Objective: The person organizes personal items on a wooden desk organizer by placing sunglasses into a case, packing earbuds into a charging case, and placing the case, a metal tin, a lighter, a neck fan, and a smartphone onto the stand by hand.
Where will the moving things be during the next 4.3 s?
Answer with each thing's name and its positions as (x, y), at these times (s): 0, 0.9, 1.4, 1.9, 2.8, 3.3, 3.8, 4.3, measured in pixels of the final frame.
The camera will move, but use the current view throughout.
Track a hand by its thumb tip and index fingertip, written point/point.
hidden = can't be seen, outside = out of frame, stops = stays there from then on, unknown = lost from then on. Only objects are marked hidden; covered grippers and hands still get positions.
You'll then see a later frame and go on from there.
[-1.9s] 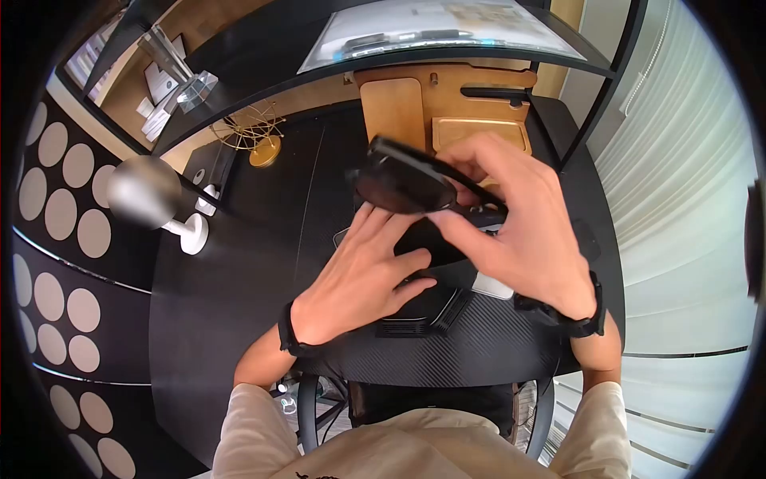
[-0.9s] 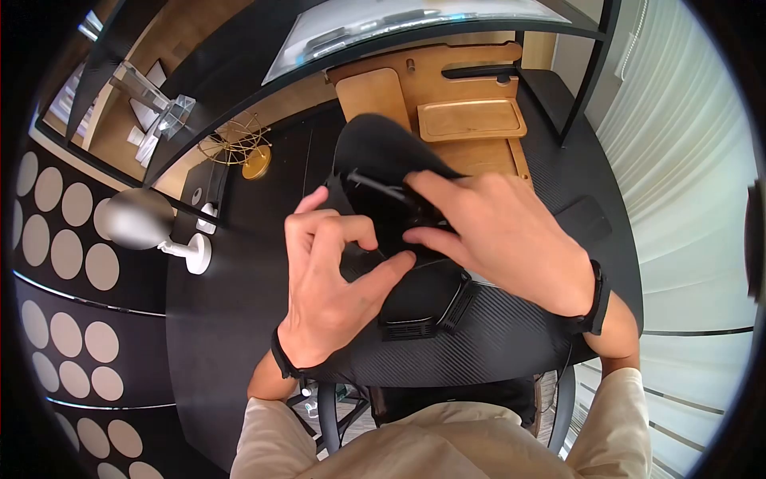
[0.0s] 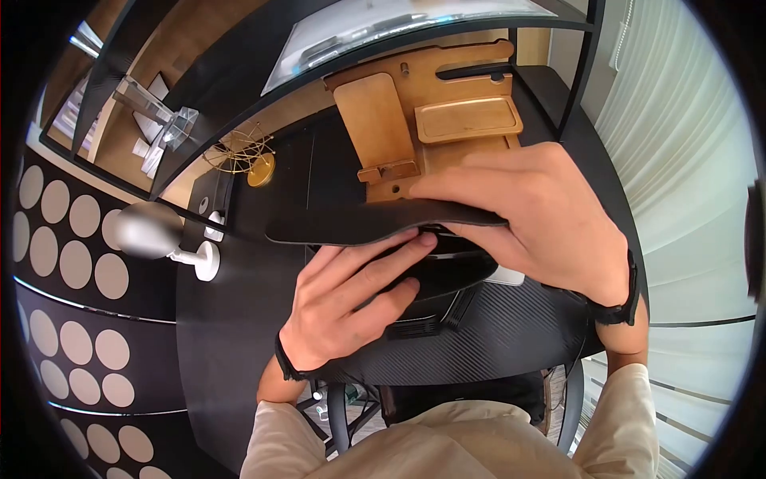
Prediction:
black sunglasses: (440, 247) (424, 211) hidden hidden hidden hidden hidden hidden
black leather glasses case: (401, 239) (429, 164) (432, 173) (301, 135) (428, 242) (435, 215) (430, 191) (397, 165)
left hand: (404, 288)/(401, 283) (346, 281)/(262, 248) (366, 188)/(349, 150) (252, 152)/(254, 104) (357, 299)/(356, 237) (354, 176)/(365, 118) (401, 194)/(370, 111) (356, 159)/(341, 112)
right hand: (459, 224)/(430, 184) (492, 119)/(486, 111) (514, 98)/(486, 67) (424, 246)/(405, 172) (591, 57)/(497, 143) (479, 217)/(456, 150) (481, 194)/(458, 137) (452, 226)/(436, 206)

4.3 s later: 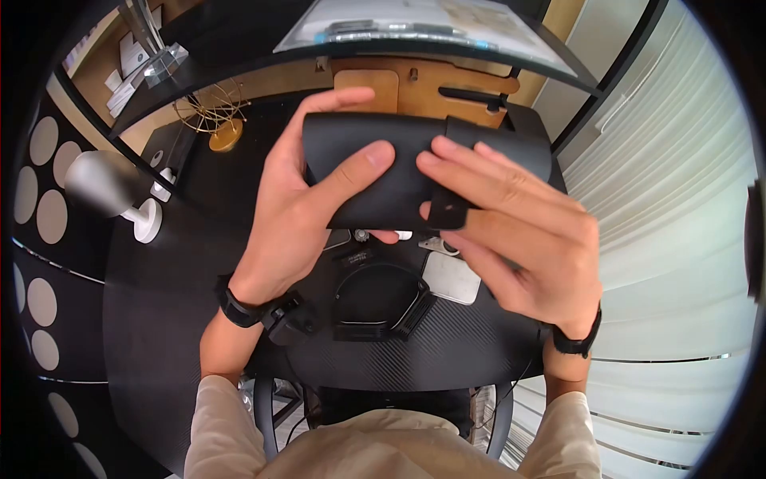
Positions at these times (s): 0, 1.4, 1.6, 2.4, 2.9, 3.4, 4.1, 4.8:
black leather glasses case: (421, 168) (403, 157) (410, 153) (395, 177) (450, 137) (468, 133) (454, 139) (456, 138)
left hand: (389, 150)/(372, 97) (358, 147)/(338, 91) (362, 151)/(338, 89) (384, 221)/(328, 86) (373, 153)/(371, 87) (297, 122)/(276, 38) (265, 134)/(281, 57) (393, 248)/(408, 224)
right hand: (456, 238)/(449, 217) (442, 211)/(437, 198) (450, 214)/(447, 193) (484, 201)/(556, 92) (529, 165)/(534, 95) (514, 146)/(511, 109) (483, 167)/(480, 139) (457, 232)/(448, 215)

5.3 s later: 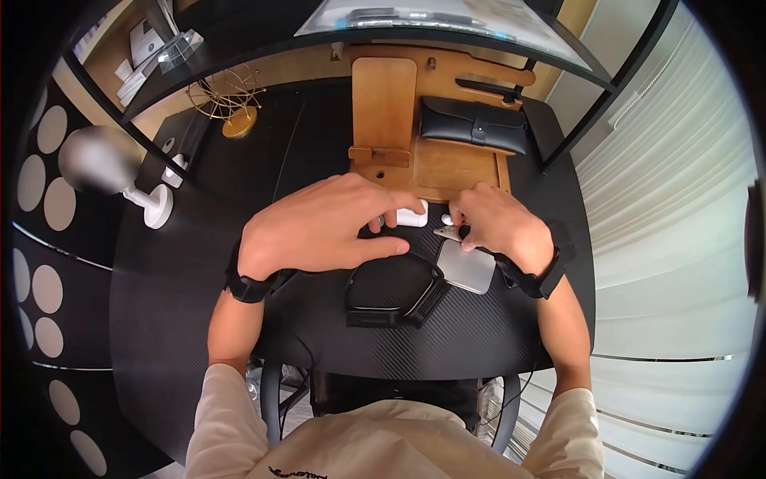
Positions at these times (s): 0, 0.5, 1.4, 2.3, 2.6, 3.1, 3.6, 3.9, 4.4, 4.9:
teardrop-shaped metal ring tool: (451, 232) (450, 237) (506, 217) (553, 212) (534, 224) (545, 254) (523, 253) (450, 252) (534, 221) (568, 211)
metal tin base with black foam insert: (340, 218) (340, 218) (340, 218) (340, 218) (345, 223) (349, 231) (340, 236) (333, 236) (341, 220) (441, 186)
left hand: (404, 247)/(412, 214) (401, 252)/(412, 213) (406, 248)/(420, 216) (337, 204)/(337, 168) (344, 234)/(343, 196) (358, 238)/(356, 198) (348, 242)/(357, 208) (337, 233)/(354, 206) (339, 211)/(348, 188) (410, 197)/(403, 171)
right hand: (468, 240)/(462, 220) (467, 245)/(461, 220) (483, 203)/(495, 195) (521, 207)/(507, 182) (515, 219)/(509, 202) (505, 218)/(503, 208) (502, 212)/(505, 196) (497, 211)/(497, 199) (508, 206)/(508, 194) (474, 225)/(502, 198)

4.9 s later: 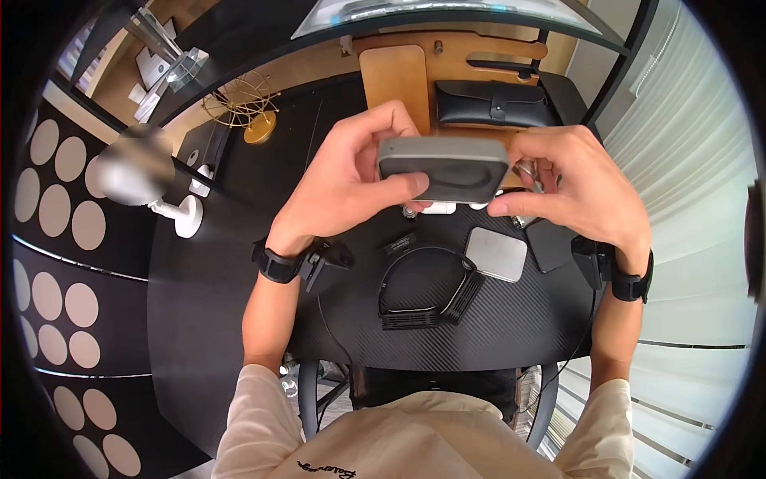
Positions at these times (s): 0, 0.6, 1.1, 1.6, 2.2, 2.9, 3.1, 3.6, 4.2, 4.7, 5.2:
teardrop-shaped metal ring tool: (530, 177) (540, 144) (480, 159) (473, 162) (462, 166) (473, 184) (467, 166) (477, 154) (468, 144) (501, 146) (403, 130)
metal tin base with black foam insert: (443, 170) (470, 196) (465, 175) (458, 170) (451, 171) (464, 188) (464, 176) (466, 162) (451, 147) (496, 148) (399, 139)
left hand: (425, 184)/(415, 159) (456, 227)/(477, 164) (462, 226)/(470, 130) (468, 234)/(465, 99) (468, 233)/(464, 98) (461, 253)/(470, 111) (475, 173)/(475, 120) (470, 161)/(474, 135) (443, 156)/(439, 110) (404, 133)/(406, 82) (427, 150)/(441, 128)
right hand: (495, 208)/(522, 178) (517, 159)/(521, 139) (496, 161)/(486, 124) (489, 185)/(484, 131) (485, 186)/(467, 134) (485, 207)/(478, 105) (481, 186)/(468, 111) (492, 152)/(482, 104) (493, 151)/(480, 102) (514, 130)/(503, 105) (494, 157)/(496, 113)

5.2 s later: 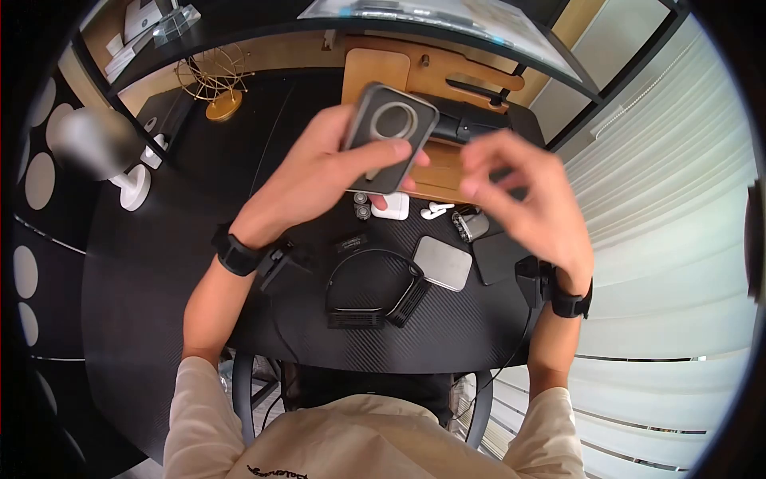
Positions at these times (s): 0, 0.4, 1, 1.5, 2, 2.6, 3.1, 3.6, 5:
metal tin base with black foam insert: (388, 139) (379, 134) (420, 158) (437, 168) (409, 156) (430, 173) (425, 170) (433, 174) (432, 163)
silver metal tin lid: (442, 262) (435, 272) (471, 177) (446, 171) (417, 155) (428, 173) (423, 169) (431, 170) (432, 161)
left hand: (411, 154)/(422, 137) (386, 103)/(415, 88) (418, 126)/(434, 92) (443, 169)/(440, 111) (423, 142)/(424, 109) (426, 124)/(429, 142) (427, 132)/(429, 139) (365, 97)/(369, 48) (405, 158)/(426, 114)
right hand: (468, 172)/(477, 133) (434, 281)/(421, 235) (462, 196)/(482, 119) (438, 193)/(461, 118) (415, 199)/(436, 118) (435, 211)/(445, 122) (428, 202)/(435, 127) (456, 168)/(455, 151) (438, 183)/(436, 158)

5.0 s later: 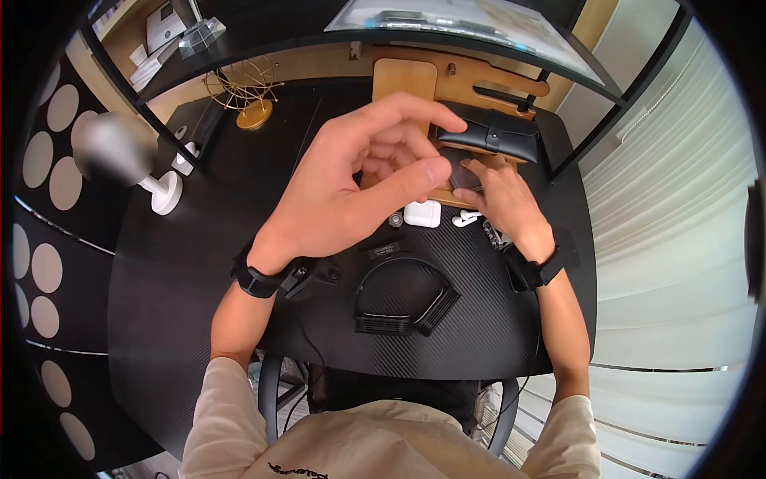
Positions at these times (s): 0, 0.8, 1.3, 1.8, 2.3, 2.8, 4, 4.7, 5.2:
metallic mini shaver body: (496, 235) (496, 235) (496, 235) (496, 235) (496, 235) (496, 235) (490, 234) (475, 220) (490, 172)
twin-rotary mini shaver head: (396, 218) (396, 218) (396, 218) (396, 218) hidden hidden (394, 212) (393, 215) (425, 165)
left hand: (436, 168)/(455, 124) (437, 178)/(460, 142) (434, 179)/(454, 139) (434, 185)/(447, 163) (417, 227)/(428, 204) (424, 236)/(433, 209) (382, 225)/(393, 206) (384, 226)/(387, 206) (427, 161)/(427, 155)
right hand: (469, 190)/(466, 166) (471, 186)/(457, 157) (476, 188)/(467, 159) (456, 237)/(446, 211) (505, 219)/(500, 190) (520, 216)/(518, 194) (490, 252)/(495, 213) (474, 229)/(470, 200) (473, 168)/(462, 157)

